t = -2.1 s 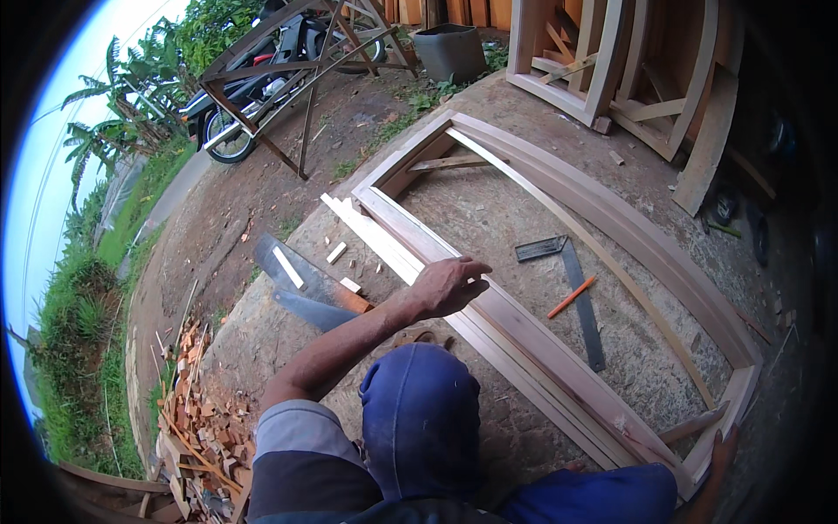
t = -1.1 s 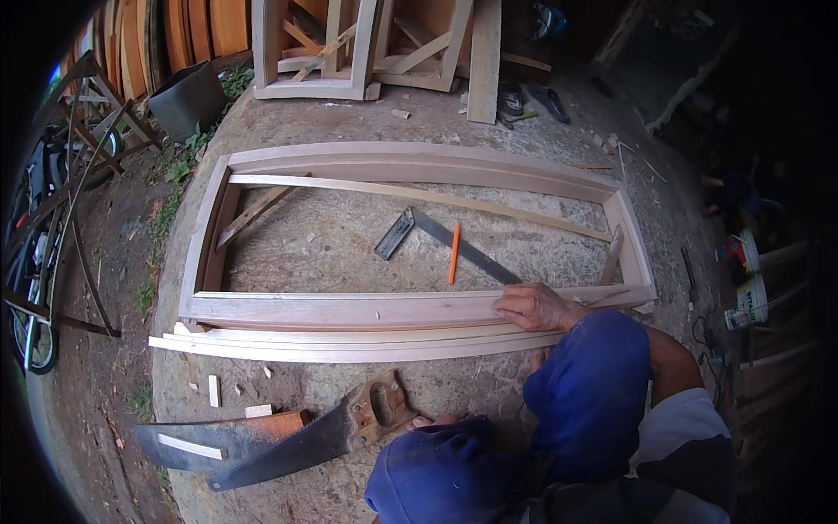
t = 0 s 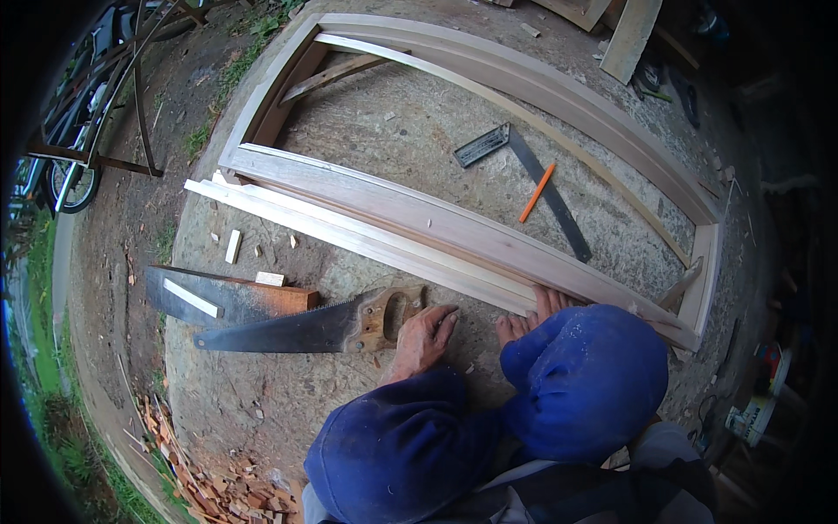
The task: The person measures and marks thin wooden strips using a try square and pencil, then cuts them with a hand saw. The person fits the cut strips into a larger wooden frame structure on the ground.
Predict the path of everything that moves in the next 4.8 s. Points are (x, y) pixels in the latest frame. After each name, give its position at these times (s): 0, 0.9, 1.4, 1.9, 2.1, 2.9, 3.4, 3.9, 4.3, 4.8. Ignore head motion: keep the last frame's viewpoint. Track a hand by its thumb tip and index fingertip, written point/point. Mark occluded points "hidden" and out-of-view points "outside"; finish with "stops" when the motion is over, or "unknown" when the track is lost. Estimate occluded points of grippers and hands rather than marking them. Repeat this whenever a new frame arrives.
long thin pale wooden strip: (386, 246) (378, 240) (376, 231) (316, 225) (306, 216) (314, 226) (333, 258) (322, 299) (326, 326) (335, 323)
left hand: (452, 316)/(453, 307) (449, 296)/(454, 271) (458, 280)/(455, 270) (339, 265)/(344, 244) (323, 258)/(330, 240) (314, 263)/(313, 242) (253, 324)/(247, 301) (277, 372)/(266, 361) (312, 374)/(295, 350) (351, 330)/(337, 299)
right hand: (514, 319)/(541, 288) (520, 317)/(536, 297) (522, 318)/(533, 296) (503, 327)/(508, 302) (517, 312)/(519, 286) (572, 276)/(562, 249) (489, 195)/(477, 169) (497, 162)/(496, 135) (465, 178)/(462, 157) (429, 198)/(436, 199)

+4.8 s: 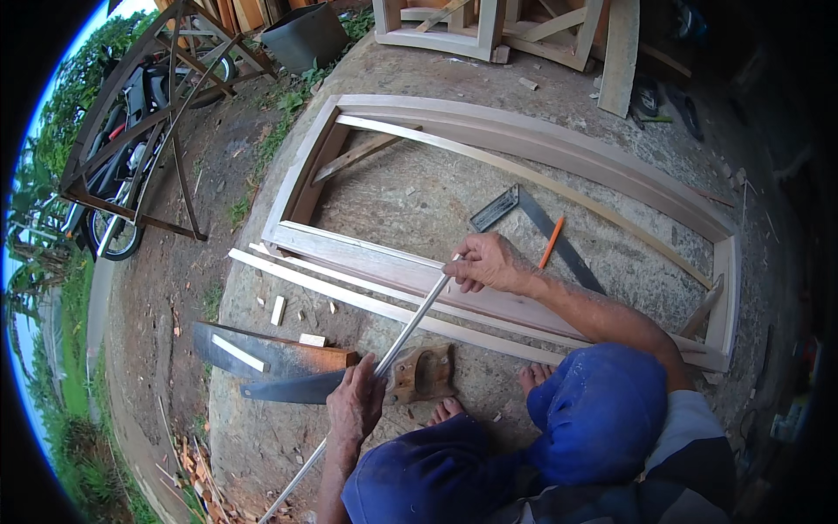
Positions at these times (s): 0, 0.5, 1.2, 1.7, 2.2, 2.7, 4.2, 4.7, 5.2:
long thin pale wooden strip: (373, 380) (368, 392) (350, 398) (358, 400) stops
metal try square: (537, 216) (537, 216) (535, 211) (534, 197) (502, 146) (464, 223) (448, 279) stops
orange pencil: (551, 242) (551, 242) (551, 242) (571, 229) (555, 230) (531, 270) (514, 301) (513, 233) (539, 246)
left hand: (385, 384)/(372, 357) (411, 355)/(402, 326) (392, 349)/(388, 341) (392, 347)/(392, 345) (420, 314)/(407, 305) (424, 314)/(408, 312) (417, 318)/(413, 284) stops
right hand: (446, 267)/(453, 266) (488, 242)/(486, 249) (547, 236)/(549, 205) (544, 206)/(546, 203) (520, 168)/(516, 167) (492, 232)/(500, 228) (494, 264)/(484, 248) (507, 232)/(486, 203) (479, 263)/(456, 242)

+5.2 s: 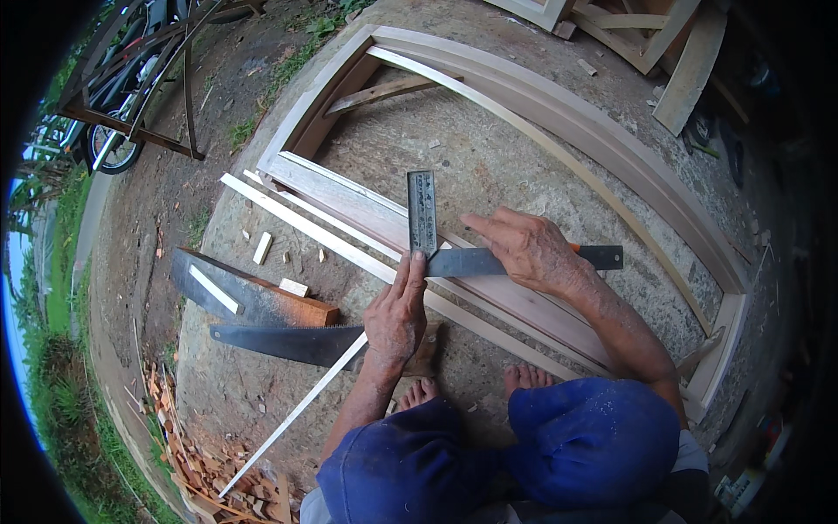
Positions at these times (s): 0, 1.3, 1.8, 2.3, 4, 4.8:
long thin pale wooden strip: (338, 365) (336, 369) (336, 368) (339, 372) (389, 425) (389, 429)
metal try square: (458, 262) (448, 263) (460, 262) (513, 179) (529, 307) (529, 319)
orange pencil: (571, 248) (546, 233) (576, 222) (568, 231) hidden hidden
left hand: (413, 292)/(419, 251) (417, 293)/(421, 252) (416, 293)/(421, 253) (423, 301)/(385, 252) (442, 335)/(505, 324) (437, 344)/(499, 341)
right hand: (498, 246)/(477, 215) (475, 254)/(458, 238) (503, 253)/(491, 239) (540, 226)/(542, 201) (549, 330)/(536, 319) (550, 307)/(531, 273)

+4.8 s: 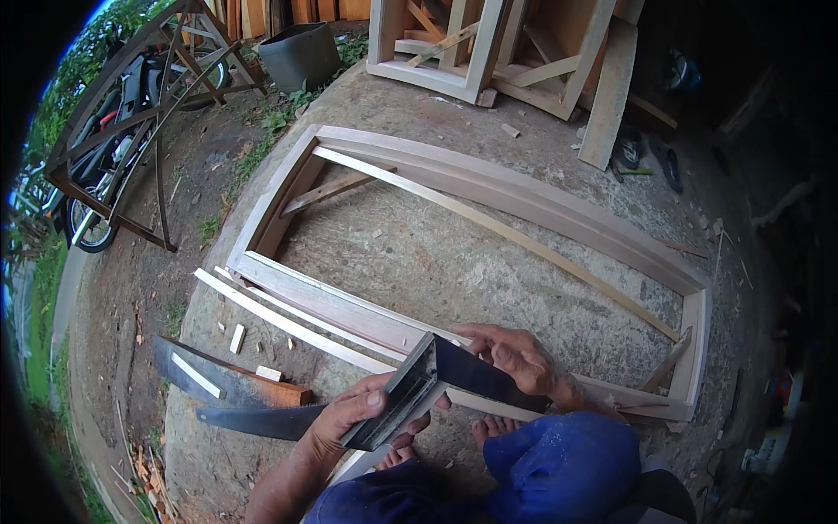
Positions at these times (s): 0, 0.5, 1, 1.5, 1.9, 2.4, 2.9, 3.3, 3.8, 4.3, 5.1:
long thin pale wooden strip: (354, 468) (347, 458) (345, 456) (330, 442) (272, 404) (187, 427) (176, 467) (176, 475) (151, 465) (147, 453) (157, 421)
metal try square: (456, 367) (443, 349) (441, 347) (427, 325) (524, 245) (520, 242) (493, 266) stops
orange pencil: hidden (457, 332) (451, 328) hidden hidden hidden hidden (526, 319) stops
hand saw with wooden handle: (291, 422) (291, 422) (291, 422) (291, 422) (291, 422) (291, 422) (291, 422) (278, 422) (224, 434) (223, 420) (200, 427)
left hand: (377, 394)/(440, 390) (369, 373)/(427, 365) (368, 372)/(424, 360) (324, 330)/(406, 342) (328, 321)/(337, 296) (247, 366)/(245, 347) (201, 395)/(198, 382) (195, 409)/(192, 397) (158, 405)/(153, 392) (163, 380)/(158, 368) (191, 365)/(190, 353)
right hand: (483, 355)/(463, 331) (483, 346)/(465, 324) (485, 348)/(465, 331) (471, 368)/(470, 315) (532, 280)/(544, 242) (537, 271)/(537, 237) (422, 353)/(399, 344) (408, 433)/(373, 427) (385, 460)/(341, 438) (351, 440)/(314, 414) (360, 415)/(346, 394)

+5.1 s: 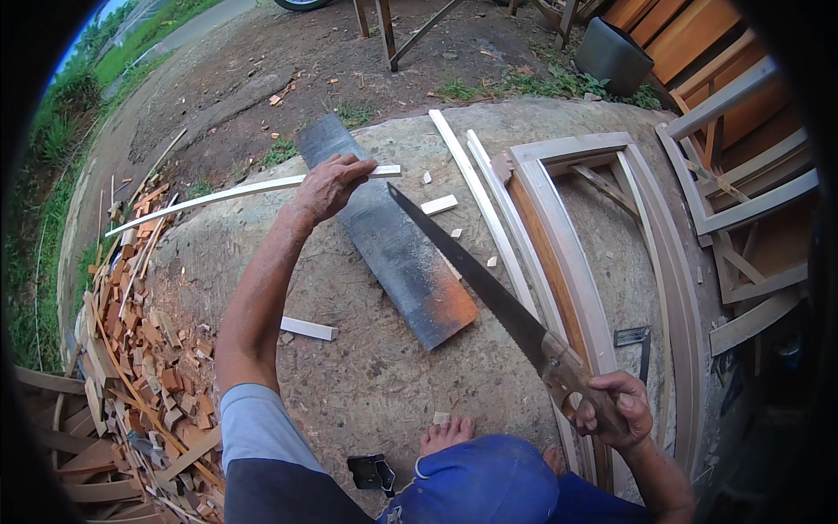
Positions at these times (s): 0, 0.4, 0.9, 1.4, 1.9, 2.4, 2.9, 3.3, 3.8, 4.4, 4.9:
long thin pale wooden strip: (251, 189) (289, 190) (287, 187) (285, 190) (281, 188) (284, 188) (284, 189) (286, 191) stops
hand saw with wooden handle: (504, 304) (558, 249) (480, 275) (506, 339) (501, 350) (504, 348) (507, 352) (500, 330) (511, 332) (518, 343) (530, 353)
left hand: (365, 180)/(374, 169) (393, 226)/(409, 221) (411, 241)/(412, 235) (414, 233)/(407, 229) (416, 232)/(402, 230) (415, 233)/(402, 230) (415, 232)/(400, 230) (415, 230)/(402, 227) (425, 238)/(410, 235) stops
right hand: (626, 402)/(592, 372) (586, 381)/(603, 336) (506, 358)/(535, 307) (523, 424)/(542, 392) (513, 430)/(534, 396) (515, 431)/(534, 395) (517, 435)/(535, 401) (513, 417)/(531, 378) (524, 420)/(543, 383) (526, 428)/(544, 390) (531, 439)/(551, 399)

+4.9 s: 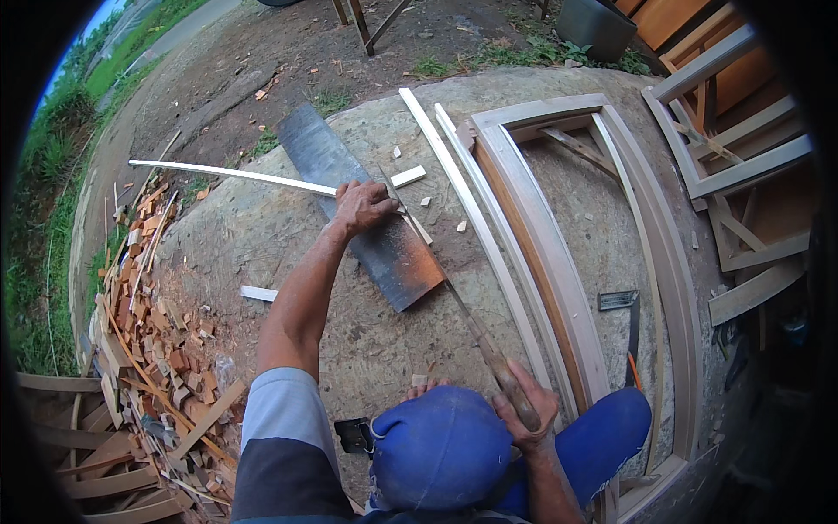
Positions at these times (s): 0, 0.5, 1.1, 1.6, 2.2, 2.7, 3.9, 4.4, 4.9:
hand saw with wooden handle: (458, 301) (440, 272) (458, 301) (430, 249) (428, 248) (424, 240) (455, 302) (440, 276) (436, 269)
right hand: (494, 399)/(512, 358) (472, 366)/(489, 325) (480, 380)/(495, 343) (457, 332)/(473, 291) (453, 337)/(468, 297) (449, 320)/(464, 282) (472, 371)/(488, 330) (461, 349)/(475, 310) (457, 340)/(470, 301)

